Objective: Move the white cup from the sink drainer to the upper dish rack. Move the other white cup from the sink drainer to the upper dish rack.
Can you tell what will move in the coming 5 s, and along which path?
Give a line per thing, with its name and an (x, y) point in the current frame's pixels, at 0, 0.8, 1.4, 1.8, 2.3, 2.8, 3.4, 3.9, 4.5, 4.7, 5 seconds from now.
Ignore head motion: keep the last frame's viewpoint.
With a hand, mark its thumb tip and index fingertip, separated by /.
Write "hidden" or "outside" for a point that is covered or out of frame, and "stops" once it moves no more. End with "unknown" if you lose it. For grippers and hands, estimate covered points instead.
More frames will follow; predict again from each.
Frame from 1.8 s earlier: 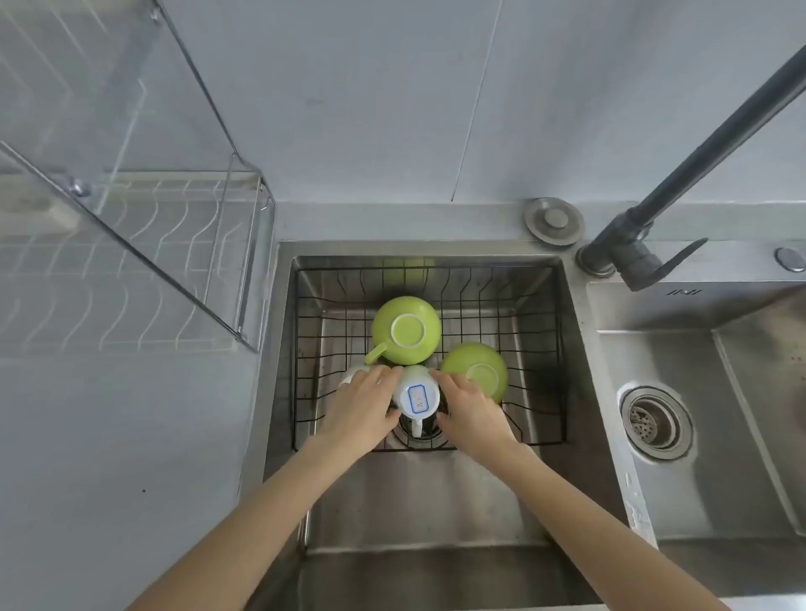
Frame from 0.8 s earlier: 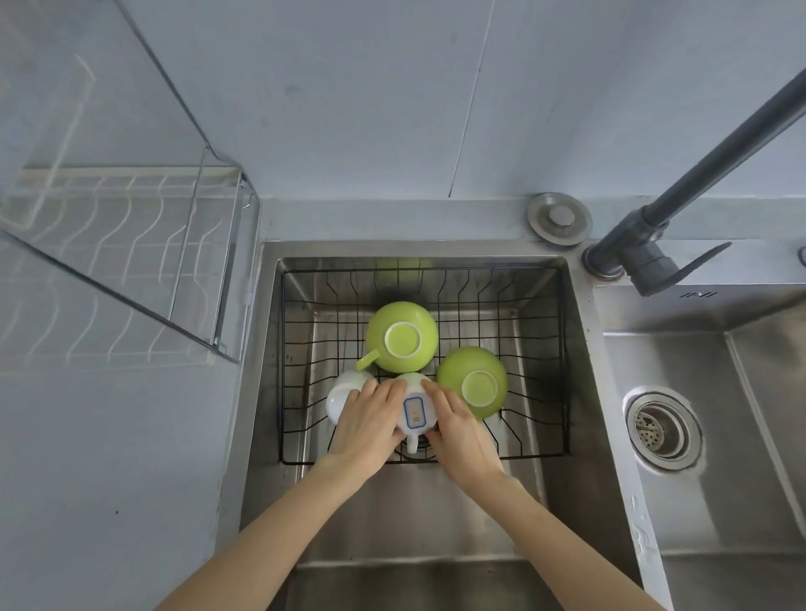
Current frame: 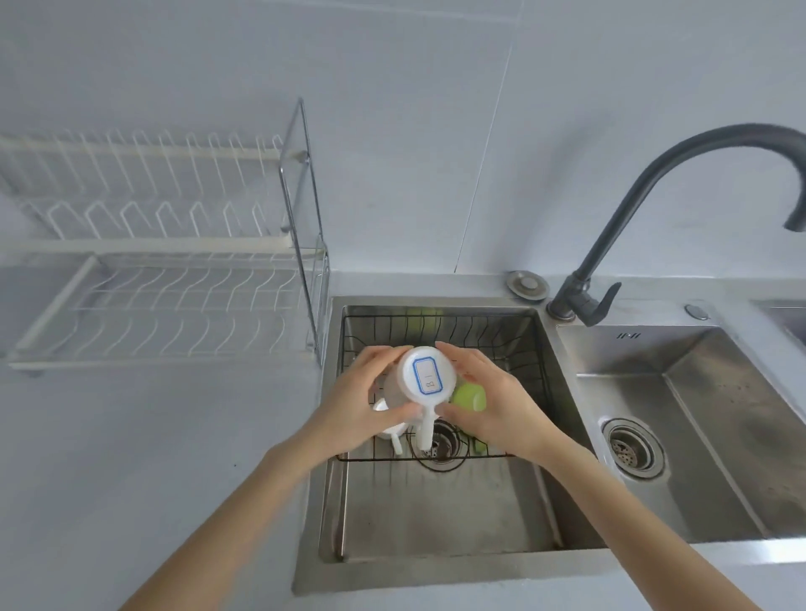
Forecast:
white mug with blue label: (421, 384) (182, 236) (192, 119) (233, 174) (238, 197) stops
left hand: (422, 408)/(418, 350) (155, 218)/(150, 152) (175, 109)/(186, 64) (219, 169)/(232, 141) (224, 186)/(236, 159) (195, 125)/(190, 68) (349, 214)/(343, 135) (394, 343)/(387, 288) (391, 414)/(388, 370) (390, 423)/(388, 382) (388, 428)/(385, 390)
right hand: (435, 407)/(430, 343) (207, 230)/(216, 141) (195, 116)/(201, 68) (236, 171)/(251, 150) (238, 186)/(258, 169) (248, 146)/(230, 68) (395, 238)/(394, 156) (430, 353)/(426, 294) (421, 409)/(409, 365) (412, 419)/(402, 382) (403, 426)/(393, 389)

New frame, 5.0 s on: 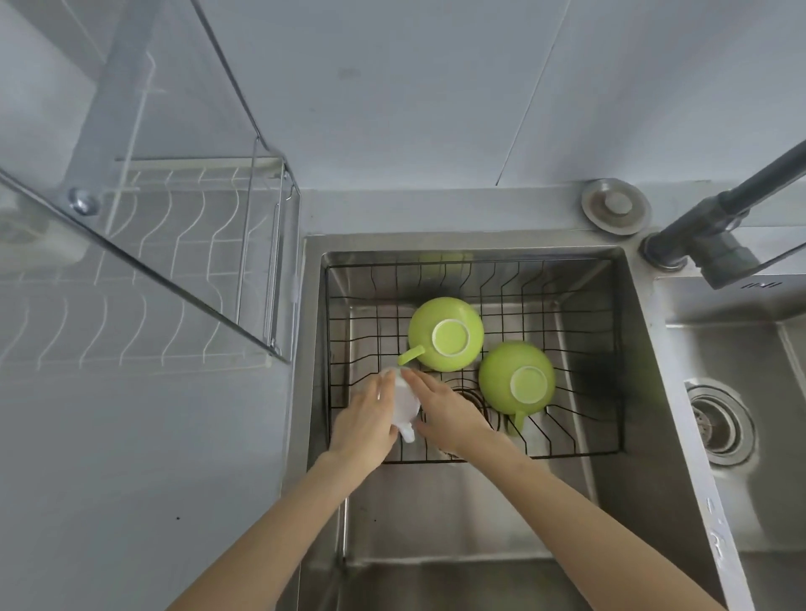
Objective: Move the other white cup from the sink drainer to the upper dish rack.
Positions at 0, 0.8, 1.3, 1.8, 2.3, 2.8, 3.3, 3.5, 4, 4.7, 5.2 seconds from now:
plain white mug: (402, 399) (408, 410) (326, 513) outside hidden outside outside outside outside stops
left hand: (395, 420)/(391, 366) (407, 444)/(398, 381) outside/(289, 527) unknown
right hand: (415, 416)/(402, 362) (411, 444)/(415, 371) (331, 570)/(336, 428) outside unknown

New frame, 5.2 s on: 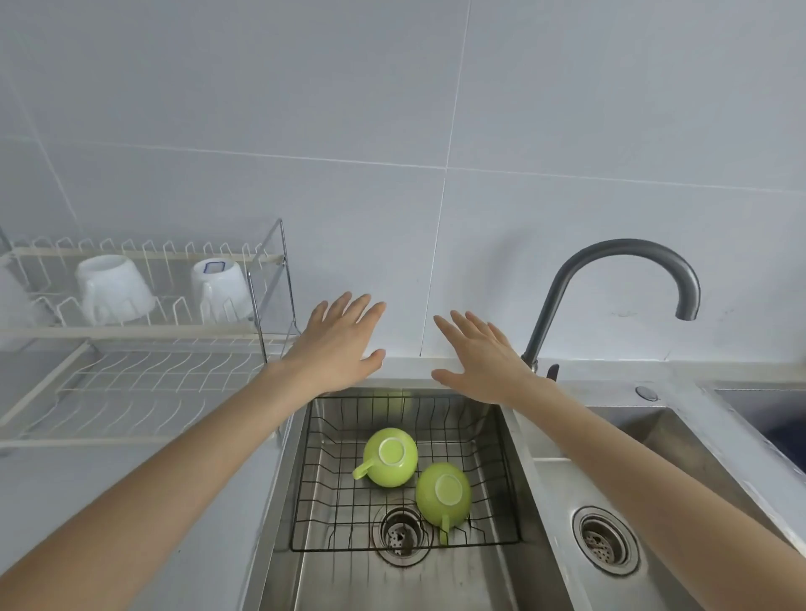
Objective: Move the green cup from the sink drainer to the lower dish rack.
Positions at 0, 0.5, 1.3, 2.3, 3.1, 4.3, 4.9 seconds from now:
green cup with handle: (443, 494) (443, 494) (444, 489) (444, 485) (374, 492) (216, 405) (236, 394)
left hand: (382, 344)/(381, 295) (425, 421)/(420, 377) (439, 478)/(424, 465) (440, 479)/(420, 470) (354, 525)/(334, 470) (194, 420)/(192, 370) (221, 401)/(219, 372)
right hand: (432, 366)/(435, 309) (460, 436)/(462, 387) (457, 489)/(463, 467) (455, 470)/(467, 457) (380, 477)/(399, 457) (193, 414)/(250, 378) (223, 394)/(259, 372)

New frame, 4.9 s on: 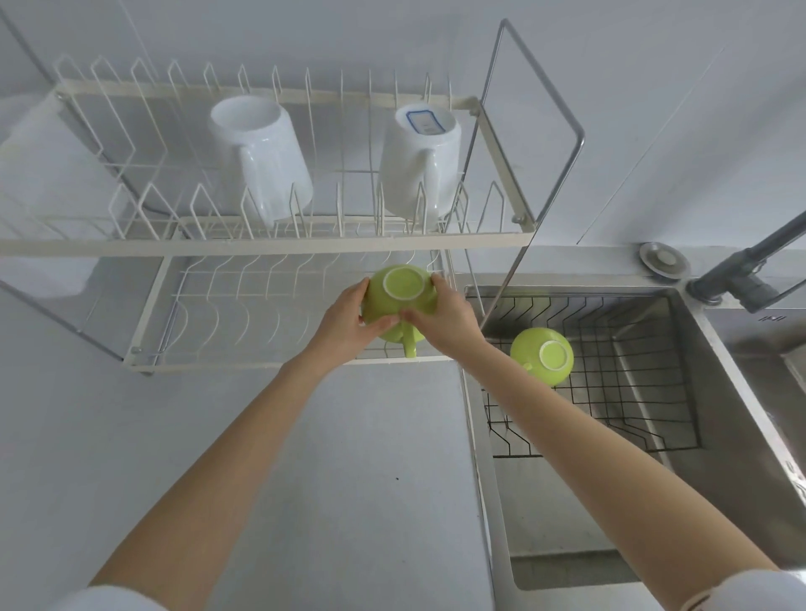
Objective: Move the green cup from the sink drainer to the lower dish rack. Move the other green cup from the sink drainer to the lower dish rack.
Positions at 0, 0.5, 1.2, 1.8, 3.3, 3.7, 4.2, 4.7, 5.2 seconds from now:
green cup with handle: (543, 357) (543, 357) (543, 357) (543, 357) (547, 355) (543, 355) (571, 370) (592, 398) (500, 422)
left hand: (400, 316)/(376, 275) (401, 316)/(376, 268) (389, 329)/(368, 281) (460, 404)/(440, 363) (549, 351)/(521, 330) (545, 350)/(519, 326) (559, 372)/(541, 344) (579, 437)/(550, 364) (483, 470)/(448, 387)
right hand: (403, 308)/(428, 275) (402, 311)/(433, 273) (418, 349)/(439, 293) (521, 421)/(532, 361) (565, 369)/(561, 372) (556, 366)/(554, 371) (595, 370)/(589, 367) (631, 391)/(613, 391) (525, 417)/(523, 389)

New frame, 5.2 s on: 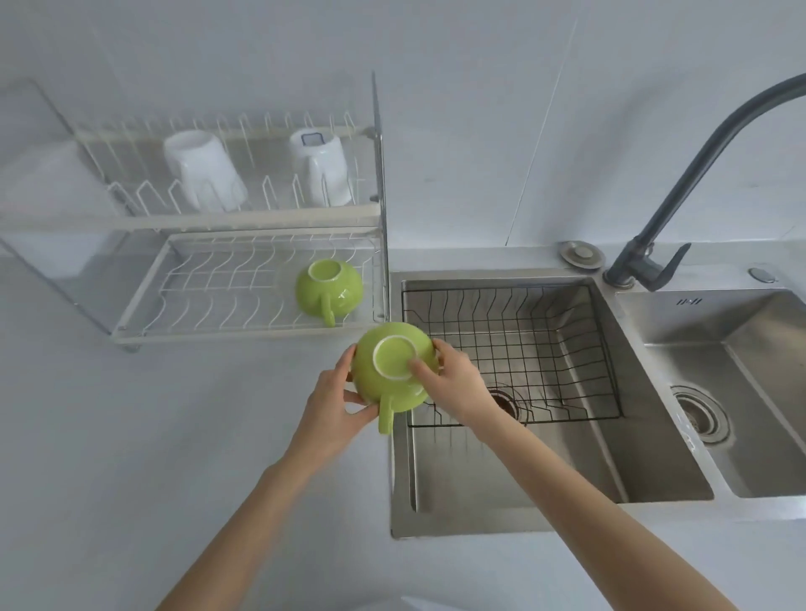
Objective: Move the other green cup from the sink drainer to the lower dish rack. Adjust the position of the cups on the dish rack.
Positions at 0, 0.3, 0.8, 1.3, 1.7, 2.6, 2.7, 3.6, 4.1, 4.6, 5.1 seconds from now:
green cup with handle: (394, 367) (335, 369) (263, 319) (235, 293) (234, 296) (238, 292) (241, 293) (271, 292) (273, 292) (253, 289) (253, 289)
left hand: (380, 405)/(352, 340) (325, 410)/(296, 346) (251, 347)/(219, 298) (223, 318)/(203, 279) (222, 316)/(203, 280) (232, 288)/(218, 251) (243, 296)/(228, 256) (274, 298)/(259, 257) (274, 297)/(259, 256) (239, 294)/(232, 261) (183, 167)/(178, 125)
right hand: (405, 355)/(417, 343) (347, 357)/(361, 355) (268, 304)/(291, 289) (245, 292)/(267, 267) (239, 304)/(264, 270) (296, 288)/(306, 245) (306, 297)/(320, 252) (316, 302)/(331, 255) (315, 295)/(329, 249) (299, 301)/(303, 249) (272, 183)/(267, 124)

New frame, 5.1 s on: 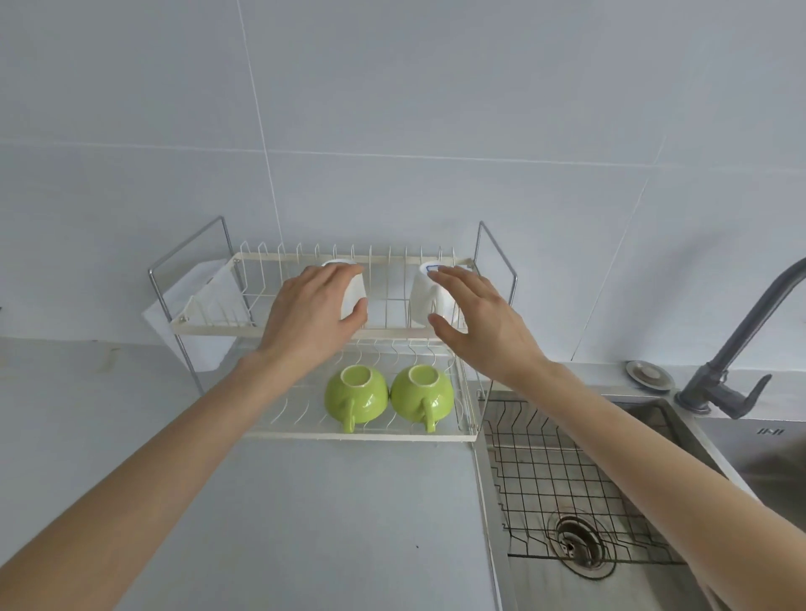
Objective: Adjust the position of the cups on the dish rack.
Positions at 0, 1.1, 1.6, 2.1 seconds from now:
plain white mug: (346, 289) (369, 294) (384, 294) (384, 295)
left hand: (360, 296)/(357, 264) (379, 280)/(368, 257) (391, 282)/(382, 257) (390, 283)/(381, 258)
right hand: (431, 312)/(429, 267) (424, 285)/(431, 268) stops

